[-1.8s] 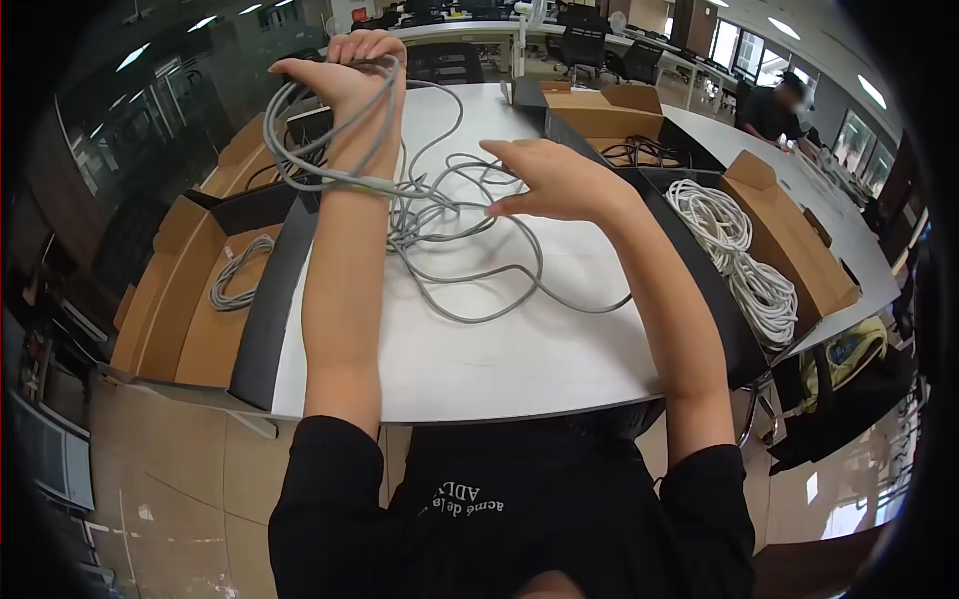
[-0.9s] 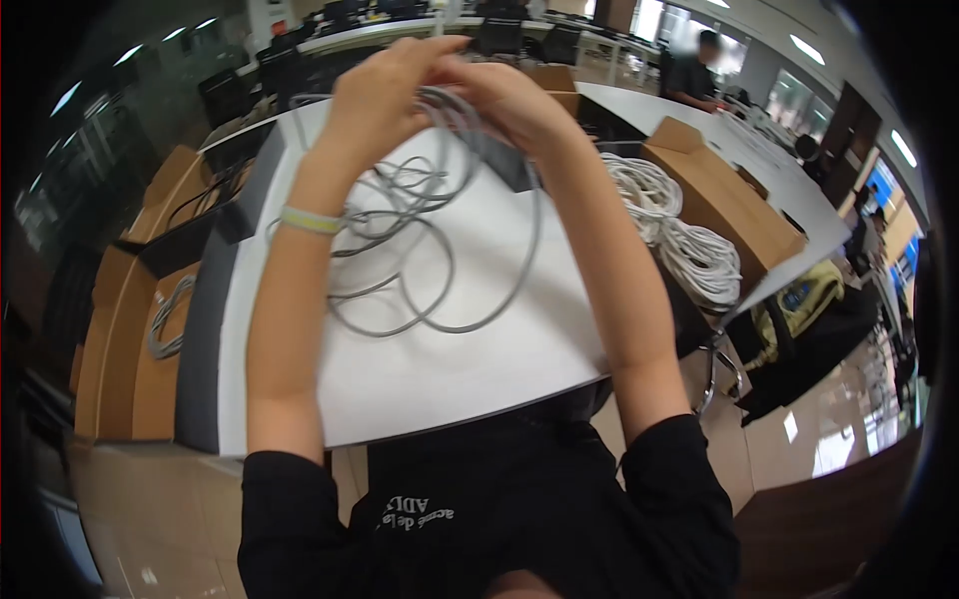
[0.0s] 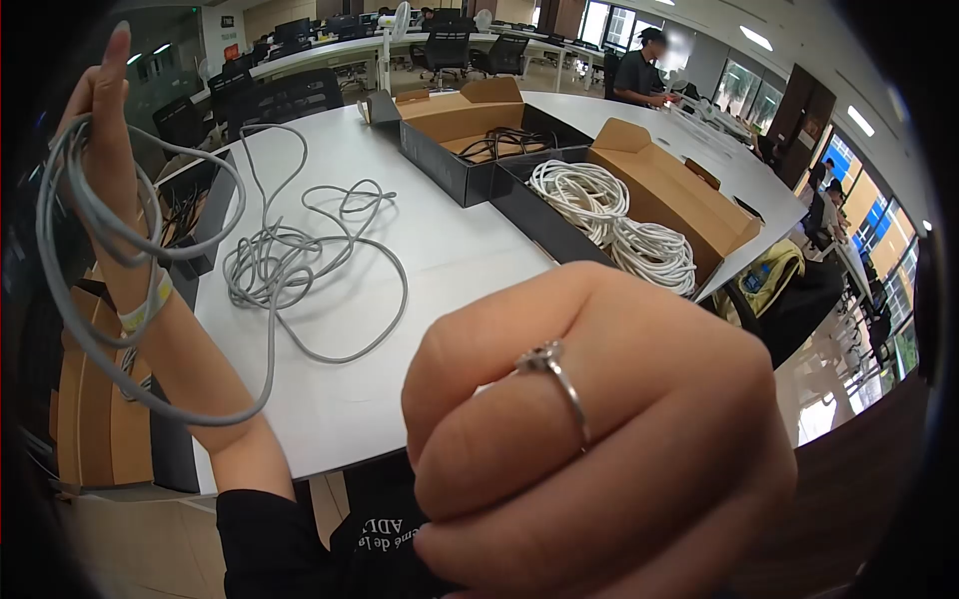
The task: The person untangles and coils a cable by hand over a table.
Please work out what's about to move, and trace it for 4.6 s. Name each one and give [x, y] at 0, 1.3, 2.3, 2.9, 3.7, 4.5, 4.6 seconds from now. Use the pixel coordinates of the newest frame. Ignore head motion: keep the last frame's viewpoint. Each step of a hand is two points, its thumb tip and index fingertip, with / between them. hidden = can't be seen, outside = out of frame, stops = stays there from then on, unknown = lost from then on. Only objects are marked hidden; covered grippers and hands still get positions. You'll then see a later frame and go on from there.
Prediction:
long gray network cable: [210, 247] [262, 201] [270, 233] [225, 269] [247, 262] [246, 253] [236, 248]
left hand: [170, 67]/[193, 99] [278, 50]/[262, 72] [219, 93]/[256, 93] [119, 108]/[206, 115] [161, 71]/[242, 92] [140, 105]/[206, 120] [119, 117]/[185, 118]
right hand: outside/[270, 520] [231, 227]/[212, 212] [247, 296]/[319, 262] [252, 299]/[286, 267] [302, 143]/[294, 96] [321, 170]/[319, 121] [277, 240]/[266, 211]

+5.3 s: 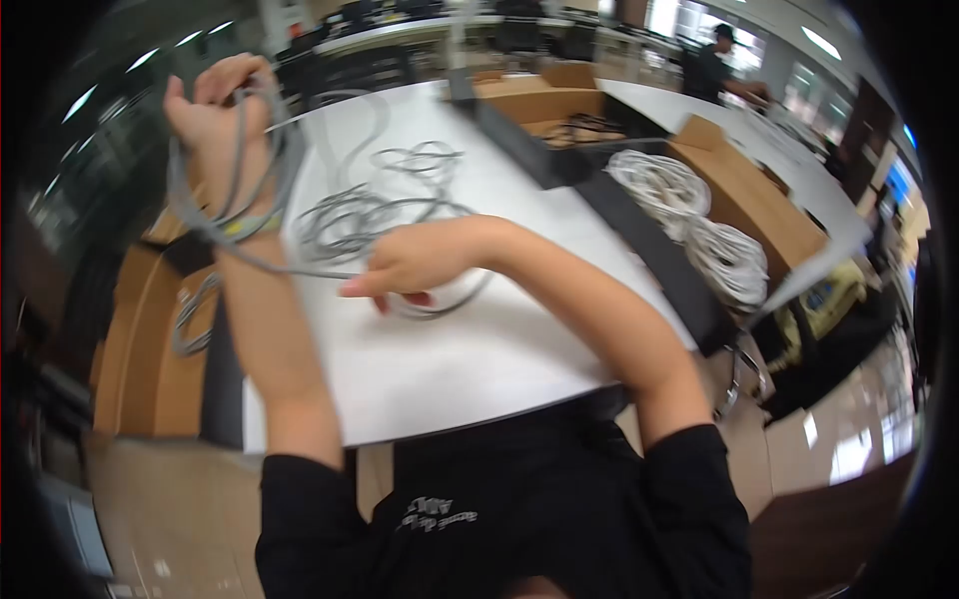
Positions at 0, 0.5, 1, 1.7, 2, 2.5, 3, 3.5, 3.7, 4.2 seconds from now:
long gray network cable: [292, 210] [439, 178] [444, 187] [451, 199] [456, 199] [458, 182] [459, 176] [469, 160] [468, 155] [440, 180]
left hand: [174, 79]/[206, 96] outside/[496, 50] [492, 22]/[506, 63] [438, 56]/[493, 37] [493, 83]/[532, 49] [492, 86]/[503, 70] [493, 109]/[488, 110] [437, 66]/[456, 66] [426, 76]/[441, 66] [436, 83]/[447, 73]
right hand: [346, 296]/[396, 313] [464, 182]/[482, 151] [468, 142]/[480, 123] [451, 88]/[434, 125] [463, 127]/[459, 131] [477, 105]/[465, 80] [488, 90]/[462, 69] [500, 83]/[481, 58] [502, 82]/[483, 56] [451, 104]/[426, 71]

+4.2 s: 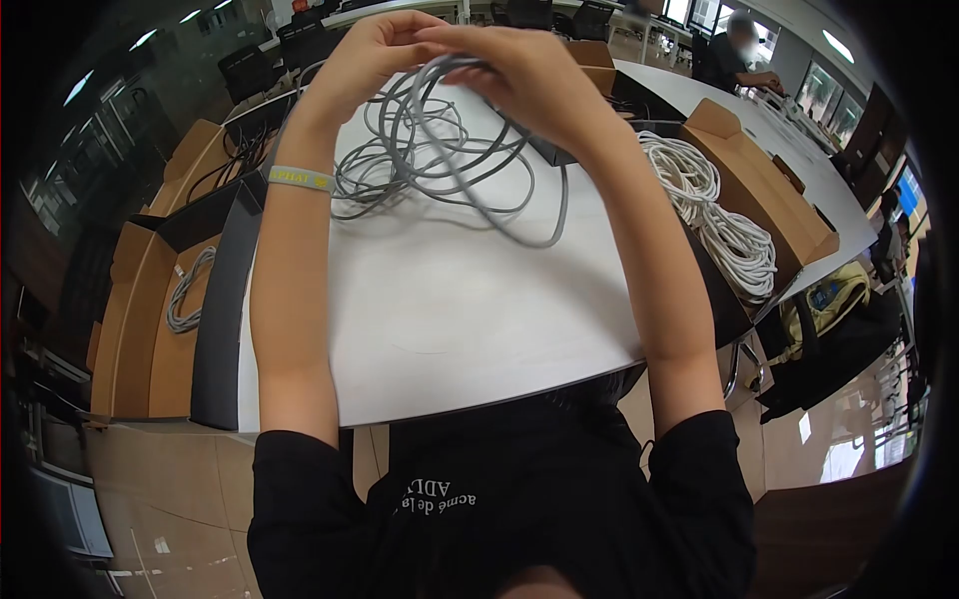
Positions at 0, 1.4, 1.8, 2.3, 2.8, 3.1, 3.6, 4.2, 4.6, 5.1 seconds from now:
long gray network cable: [442, 150] [471, 131] [471, 136] [476, 136] [448, 97] [410, 99] [371, 142] [393, 189] [407, 151] [360, 141]
left hand: [440, 48]/[452, 39] [472, 55]/[460, 33] [474, 62]/[461, 52] [497, 70]/[493, 29] [430, 18]/[425, 19] outside/[372, 16] outside/[329, 12] [297, 22]/[319, 46] outside/[509, 36] outside/[396, 7]
right hand: [455, 70]/[428, 33] [497, 51]/[517, 53] [484, 83]/[514, 77] [492, 70]/[512, 59] [460, 36]/[471, 50] [383, 114]/[414, 109] [379, 156]/[394, 146] [390, 132]/[408, 20] [433, 102]/[441, 7] [418, 92]/outside

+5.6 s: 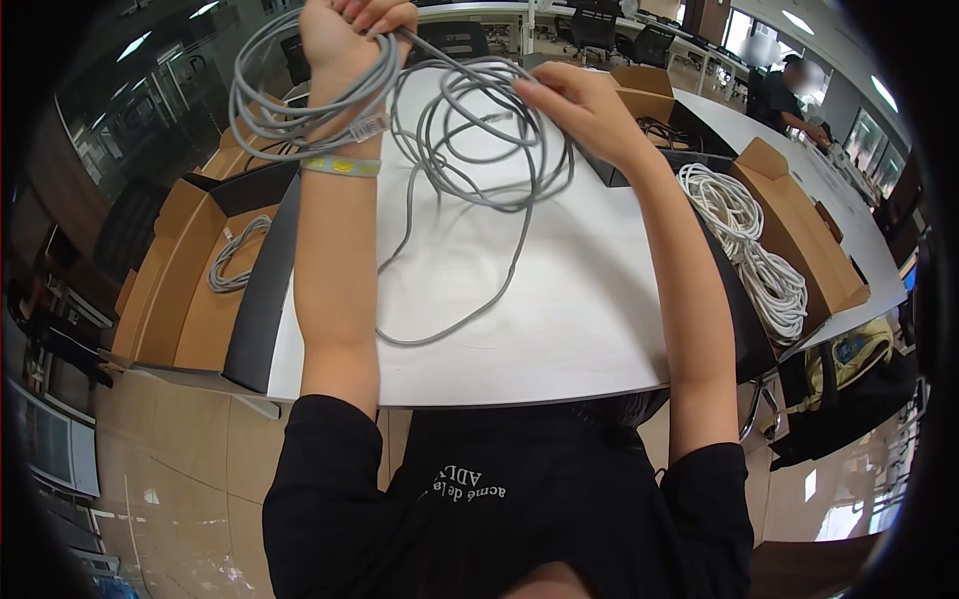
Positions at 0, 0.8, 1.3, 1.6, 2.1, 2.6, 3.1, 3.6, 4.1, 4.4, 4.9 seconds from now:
long gray network cable: [412, 127] [365, 159] [368, 169] [396, 145] [429, 160] [508, 161] [549, 115] [587, 139] [615, 128] [580, 151] [559, 131]
left hand: outside [103, 106]/[127, 117] [177, 39]/[234, 71] outside/[364, 16] outside/[496, 25] [549, 70]/[545, 65] [491, 13]/[500, 6] [507, 153]/[514, 131] [635, 246]/[560, 218] [599, 98]/[583, 126] [563, 73]/outside
right hand: [524, 92]/[540, 100] [605, 109]/[607, 129] [406, 110]/[434, 79] [471, 98]/[489, 102] [514, 75]/[465, 45] [527, 54]/[531, 62] [610, 34]/[587, 37] [668, 23]/[647, 15] [650, 13]/[635, 10] [654, 28]/[643, 29] [612, 11]/[604, 18]

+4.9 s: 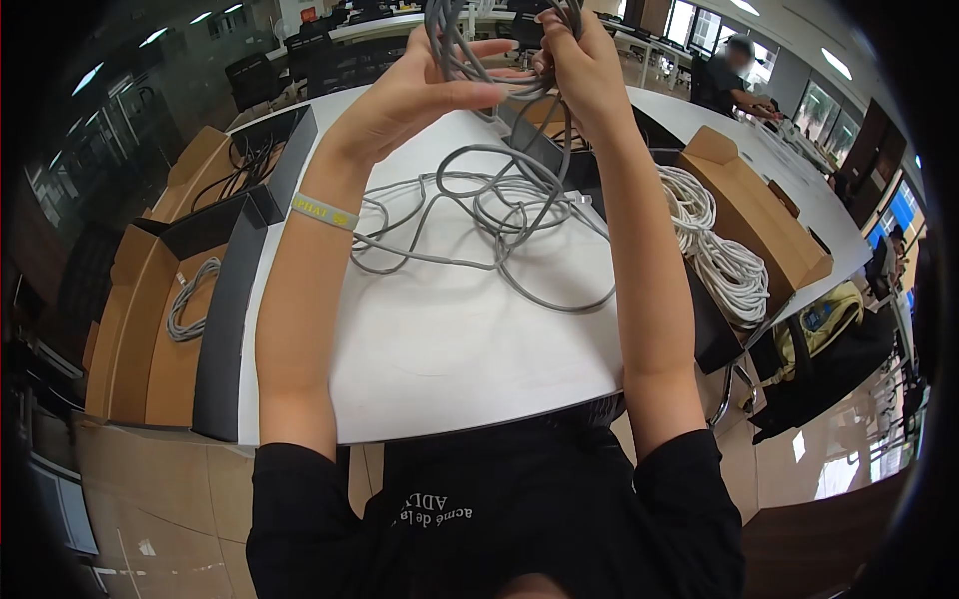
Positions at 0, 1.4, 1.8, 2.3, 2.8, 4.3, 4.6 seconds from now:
long gray network cable: [494, 150] [427, 168] [449, 185] [472, 191] [490, 208] [483, 212] [514, 206]
left hand: [493, 91]/[478, 11] [178, 23]/[178, 62] [429, 39]/[411, 87] [462, 76]/[418, 107] [436, 79]/[432, 131] [331, 84]/[361, 85] [267, 115]/[266, 145]
right hand: [545, 17]/[537, 25] [495, 62]/[498, 85] [476, 81]/[485, 87] [484, 79]/[483, 84] [455, 85]/[430, 92] [567, 81]/[569, 84] [598, 69]/[602, 75]

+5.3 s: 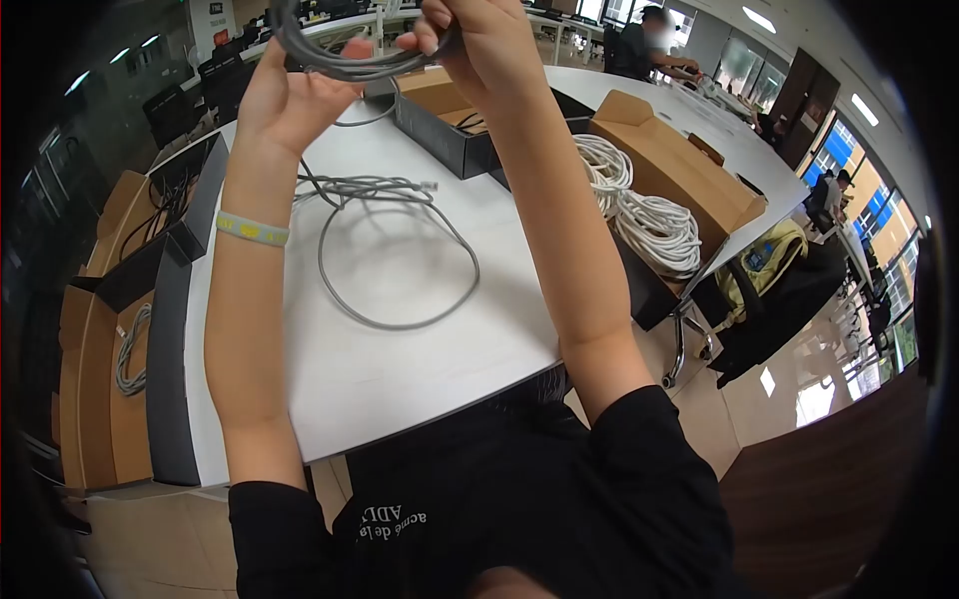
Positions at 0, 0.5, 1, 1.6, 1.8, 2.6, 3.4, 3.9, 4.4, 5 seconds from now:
long gray network cable: [375, 127] [348, 143] [362, 174] [340, 200] [359, 215] [323, 155] [292, 96] [264, 109] [273, 159] [274, 159]
left hand: [288, 26]/[341, 33] [262, 51]/[287, 57] [393, 75]/[382, 85] [360, 117]/[343, 104] [397, 148]/[381, 132] [288, 72]/[291, 63] [97, 120]/[94, 139] [59, 139]/[66, 143] [145, 46]/[153, 49] [98, 79]/[108, 85]
right hand: [347, 48]/[371, 58] [384, 26]/[404, 45] [377, 94]/[399, 78] [368, 57]/[367, 27] [359, 56]/[337, 28] [483, 34]/[481, 24] [532, 33]/[533, 27] [502, 65]/[503, 51] [262, 161]/[291, 106] [278, 214]/[321, 177]

